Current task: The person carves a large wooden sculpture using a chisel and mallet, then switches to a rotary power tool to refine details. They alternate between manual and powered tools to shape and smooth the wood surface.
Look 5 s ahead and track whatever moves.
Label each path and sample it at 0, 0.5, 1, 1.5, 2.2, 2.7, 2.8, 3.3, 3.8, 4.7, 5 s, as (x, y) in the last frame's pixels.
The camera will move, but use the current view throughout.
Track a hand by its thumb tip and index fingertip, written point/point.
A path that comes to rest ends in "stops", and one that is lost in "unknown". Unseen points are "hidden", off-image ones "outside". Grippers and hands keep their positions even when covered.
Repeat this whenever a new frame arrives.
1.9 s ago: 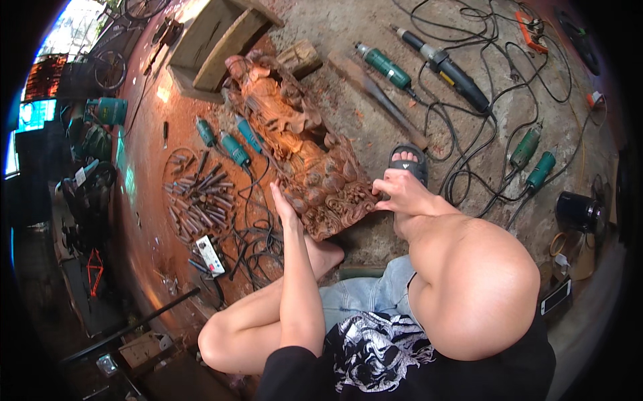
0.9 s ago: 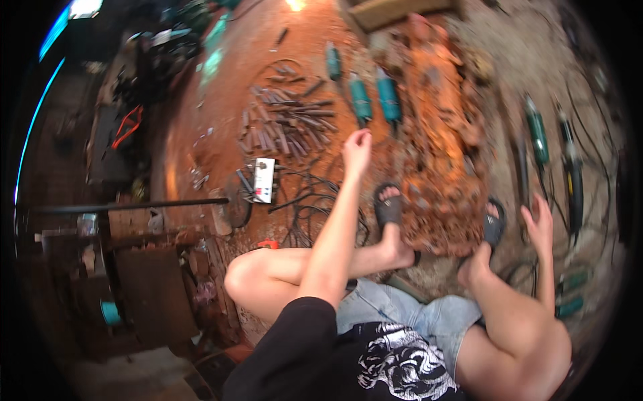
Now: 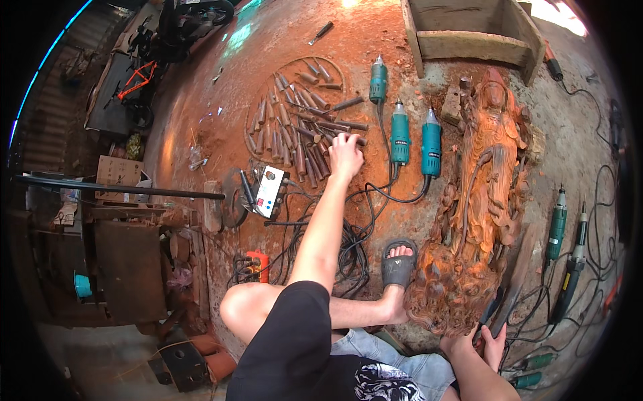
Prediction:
wooden club mallet: (516, 276) (511, 278) (518, 275) (513, 278) (509, 297) (548, 336) (543, 354) (536, 332) (542, 347) (516, 367) (513, 346)
wood-handled carving chisel: (342, 140) (383, 201) (354, 172) (356, 177) (281, 122) (509, 328) (496, 298) (491, 270) (500, 263) (496, 260) (494, 257)
left hand: (356, 149)/(357, 138) (387, 200)/(387, 195) (362, 175)/(349, 165) (371, 186)/(365, 173) (282, 126)/(285, 116) (509, 325)/(519, 317) (494, 345)/(500, 341) (499, 317)/(498, 313) (509, 309)/(516, 303) (491, 309)/(497, 305) (489, 306)/(495, 303)
right hand: (485, 327)/(496, 315) (481, 326)/(489, 317) (494, 322)/(507, 313) (493, 328)/(507, 313) (475, 357)/(490, 344) (485, 363)/(501, 356) (491, 370)/(513, 350) (494, 359)/(516, 343) (525, 338)/(542, 326) (525, 329)/(540, 335) (528, 323)/(537, 321)

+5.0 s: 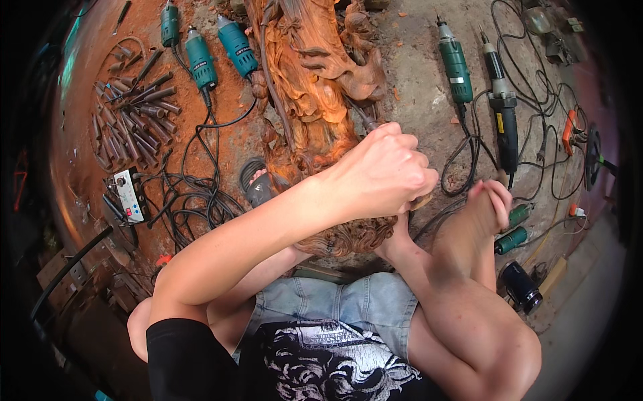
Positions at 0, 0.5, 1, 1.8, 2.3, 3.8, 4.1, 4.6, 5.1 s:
wooden club mallet: (468, 236) (440, 227) (505, 184) (474, 245) (471, 222) (431, 232) (439, 226) (497, 197) (448, 234)
wood-handled carving chisel: (372, 126) (369, 120) (393, 157) (374, 117) (383, 207) (346, 123) (355, 132) (383, 152) (368, 145)
left hand: (401, 193)/(406, 187) (385, 191)/(391, 188) (424, 223)/(417, 222) (406, 184)/(403, 183) (416, 223)/(388, 226) (370, 169)/(353, 172) (371, 182)/(363, 178) (410, 236)/(417, 229) (389, 207)/(384, 202)
right hand: (478, 189)/(490, 186) (478, 202)/(488, 194) (473, 213)/(498, 194) (482, 205)/(501, 210) (466, 215)/(497, 200) (464, 231)/(458, 237) (483, 227)/(484, 201) (472, 233)/(493, 207) (467, 236)/(485, 210)

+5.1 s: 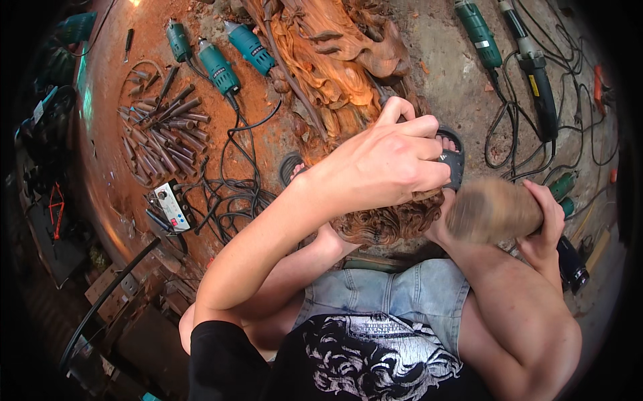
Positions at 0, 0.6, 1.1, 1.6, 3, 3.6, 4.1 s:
wooden club mallet: (494, 211) (504, 218) (536, 198) (487, 194) (535, 205) (516, 230) (512, 198)
wood-handled carving chisel: (400, 125) (427, 159) (421, 129) (398, 103) (418, 104) (404, 112) (404, 104)
left hand: (431, 188)/(424, 184) (427, 168)/(418, 156) (462, 199)/(455, 191) (444, 162)/(447, 156) (475, 140)/(478, 132) (460, 157)/(463, 150) (448, 152)/(452, 146)
right hand: (513, 210)/(529, 181) (510, 192)/(536, 176) (517, 205)/(541, 176) (505, 175)/(519, 161) (514, 182)/(540, 169) (507, 169)/(535, 168) (503, 163)/(529, 144)

